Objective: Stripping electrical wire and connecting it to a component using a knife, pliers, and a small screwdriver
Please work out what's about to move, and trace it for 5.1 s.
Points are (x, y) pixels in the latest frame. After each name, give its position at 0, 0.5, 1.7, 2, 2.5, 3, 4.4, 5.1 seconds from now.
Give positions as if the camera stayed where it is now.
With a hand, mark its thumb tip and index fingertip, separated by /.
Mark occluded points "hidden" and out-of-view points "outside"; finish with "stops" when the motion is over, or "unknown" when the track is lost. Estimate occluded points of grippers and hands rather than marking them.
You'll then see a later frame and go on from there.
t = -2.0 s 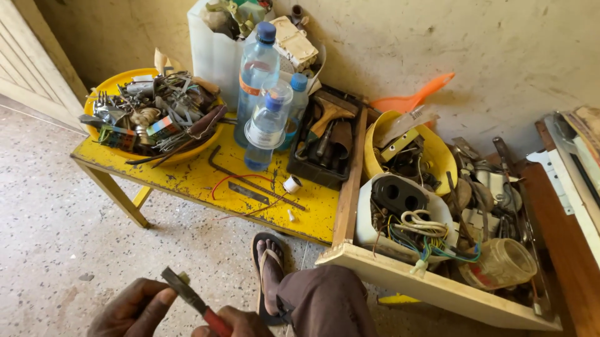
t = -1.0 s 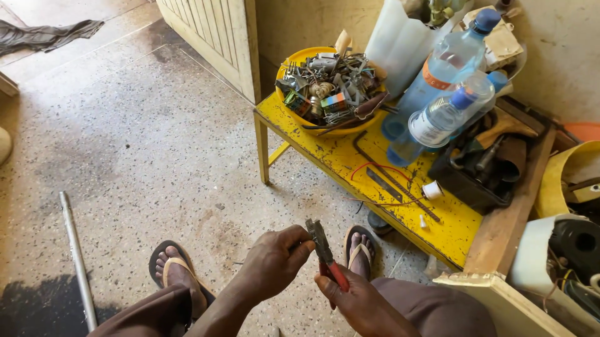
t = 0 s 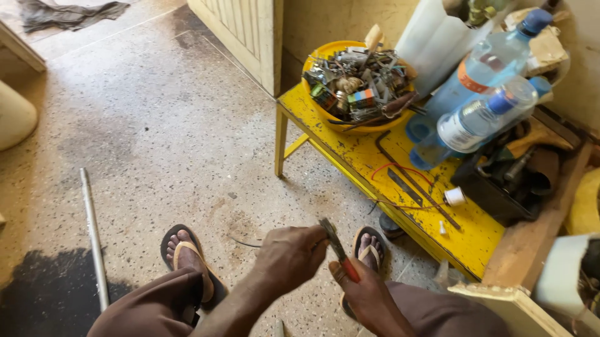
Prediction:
red-handled pliers: (341, 256) (344, 256) (374, 255) (408, 252) outside outside hidden hidden
thin black wire: (251, 245) (248, 249) hidden hidden hidden hidden (297, 251) (294, 256)
flat metal knife blade: (405, 187) (405, 187) (405, 187) (405, 187) (405, 187) (405, 187) (405, 187) (389, 179)
left hand: (325, 237)/(324, 245) (326, 232)/(317, 239) (305, 209)/(301, 223) (323, 215)/(335, 211) unknown
right hand: (330, 263)/(346, 282) (330, 262)/(337, 286) (363, 263)/(359, 283) (394, 258)/(378, 273) (587, 335)/(540, 289) outside (403, 188)/(405, 183) (397, 188)/(399, 184)

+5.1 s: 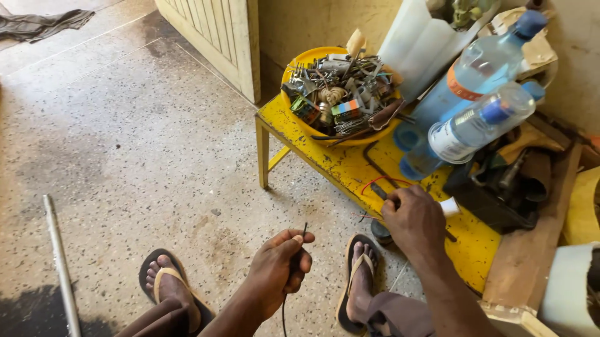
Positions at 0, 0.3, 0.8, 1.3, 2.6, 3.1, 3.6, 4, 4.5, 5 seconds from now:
thin black wire: (286, 288) (284, 286) (287, 276) (306, 237) (309, 234) (312, 234) (314, 235) (316, 236) (305, 233) (289, 274)
flat metal knife blade: (382, 194) (380, 193) (368, 205) (387, 183) (482, 207) (451, 215) (420, 222) (395, 228) (305, 235) (302, 235)
short red wire: (384, 178) (384, 178) (370, 190) (365, 183) (470, 197) (594, 296) outside outside hidden hidden
right hand: (390, 202)/(392, 198) (388, 202)/(387, 196) (375, 212)/(376, 207) (386, 190)/(389, 178) (459, 210)/(459, 208) outside outside (438, 235)/(415, 237) (320, 233)/(306, 248) (311, 241)/(313, 255)

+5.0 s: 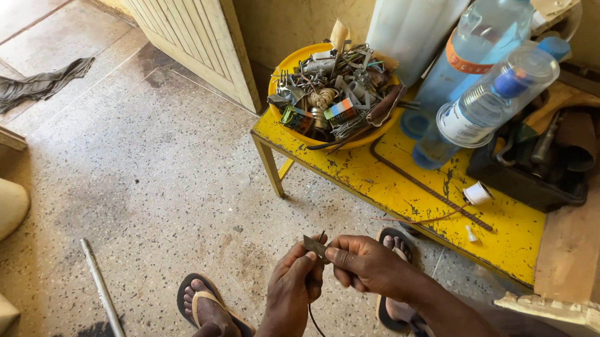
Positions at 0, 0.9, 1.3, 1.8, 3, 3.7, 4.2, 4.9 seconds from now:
thin black wire: (310, 290) (320, 278) (323, 276) (321, 274) (314, 285) (322, 286) (314, 284) (322, 263)
flat metal knife blade: (317, 247) (317, 247) (316, 242) (316, 239) (316, 250) (318, 244) (338, 224) (319, 248)
left hand: (313, 253)/(328, 237) (320, 256)/(331, 238) (322, 252)/(333, 248) (321, 250)/(329, 252) (316, 251)/(326, 250) (325, 254)/(334, 252) (309, 251)/(320, 251) (321, 257)/(333, 248)
right hand: (327, 252)/(331, 266) (332, 249)/(332, 265) (331, 245)/(332, 261) (330, 242)/(333, 259) (329, 255)/(329, 270) (339, 237)/(336, 255) (349, 231)/(344, 249) (333, 250)/(332, 267)

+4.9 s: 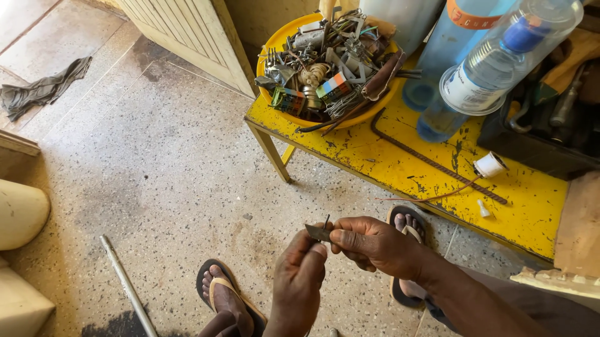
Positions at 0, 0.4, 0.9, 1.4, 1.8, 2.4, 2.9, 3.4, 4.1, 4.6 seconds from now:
thin black wire: (322, 248) (325, 228) (317, 228) (322, 229) (323, 266) (323, 275) (328, 228) (325, 270) (317, 272) (320, 281)
flat metal knife blade: (320, 233) (319, 232) (351, 191) (320, 238) (320, 235) (321, 230) (321, 239) (316, 232) (333, 232) (315, 240)
left hand: (322, 243)/(334, 232) (329, 243)/(338, 238) (315, 241)/(322, 229) (321, 240)/(328, 225) (325, 245)/(333, 227) (319, 243)/(331, 227) (331, 249)/(329, 225) (325, 242)/(338, 241) (315, 242)/(322, 243) (315, 243)/(323, 236)
right hand: (333, 235)/(334, 251) (335, 231)/(333, 250) (364, 195)/(357, 214) (333, 237)/(338, 255) (336, 233)/(339, 250) (337, 229)/(341, 250) (336, 236)/(337, 255) (333, 231)/(334, 247) (344, 248)/(344, 254) (331, 240)/(332, 258)

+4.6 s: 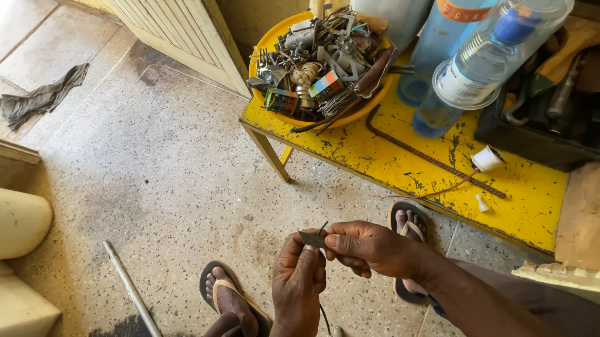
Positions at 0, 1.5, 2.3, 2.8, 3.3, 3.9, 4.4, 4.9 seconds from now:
thin black wire: (319, 281) (324, 283) (325, 242) (307, 236) (318, 244) (295, 231) (325, 239) (317, 258)
flat metal knife blade: (313, 241) (319, 232) (339, 221) (350, 214) (348, 211) (345, 207) (336, 214) (336, 199)
left hand: (313, 243)/(322, 236) (317, 242)/(328, 239) (321, 246)/(327, 253) (301, 240)/(311, 247) (310, 248)/(314, 251) (284, 234)/(289, 236) (324, 243)/(322, 248) (343, 263)/(344, 269)
right hand: (328, 239)/(331, 257) (334, 242)/(336, 251) (327, 237)/(327, 240) (326, 224)/(315, 219) (321, 244)/(338, 253) (333, 214)/(338, 225) (327, 225)/(329, 233) (334, 211)/(333, 223)

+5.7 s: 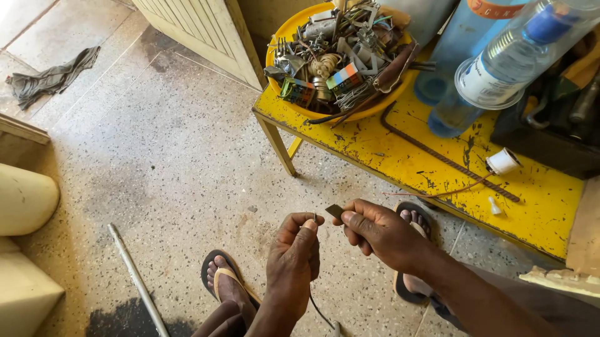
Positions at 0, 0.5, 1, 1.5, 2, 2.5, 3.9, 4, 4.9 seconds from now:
thin black wire: (310, 281) (312, 282) (316, 286) (317, 290) (326, 299) (320, 290) (325, 270) (329, 237) (316, 296)
flat metal knife blade: (337, 213) (329, 218) (323, 230) (328, 225) (325, 221) (347, 211) (351, 206) (349, 213) (361, 192)
left hand: (313, 223)/(321, 224) (308, 223)/(314, 218) (312, 224)/(321, 222) (321, 236)/(334, 233) (322, 226)/(333, 226) (312, 232)/(326, 226) (322, 238)/(332, 233) (327, 238)/(334, 237) (309, 245)/(325, 231)
right hand: (346, 217)/(335, 228) (340, 222)/(322, 217) (331, 231)/(335, 247) (337, 230)/(337, 245) (334, 227)/(330, 239) (357, 216)/(352, 234) (346, 220)/(331, 210) (338, 228)/(333, 220) (354, 199)/(359, 199)

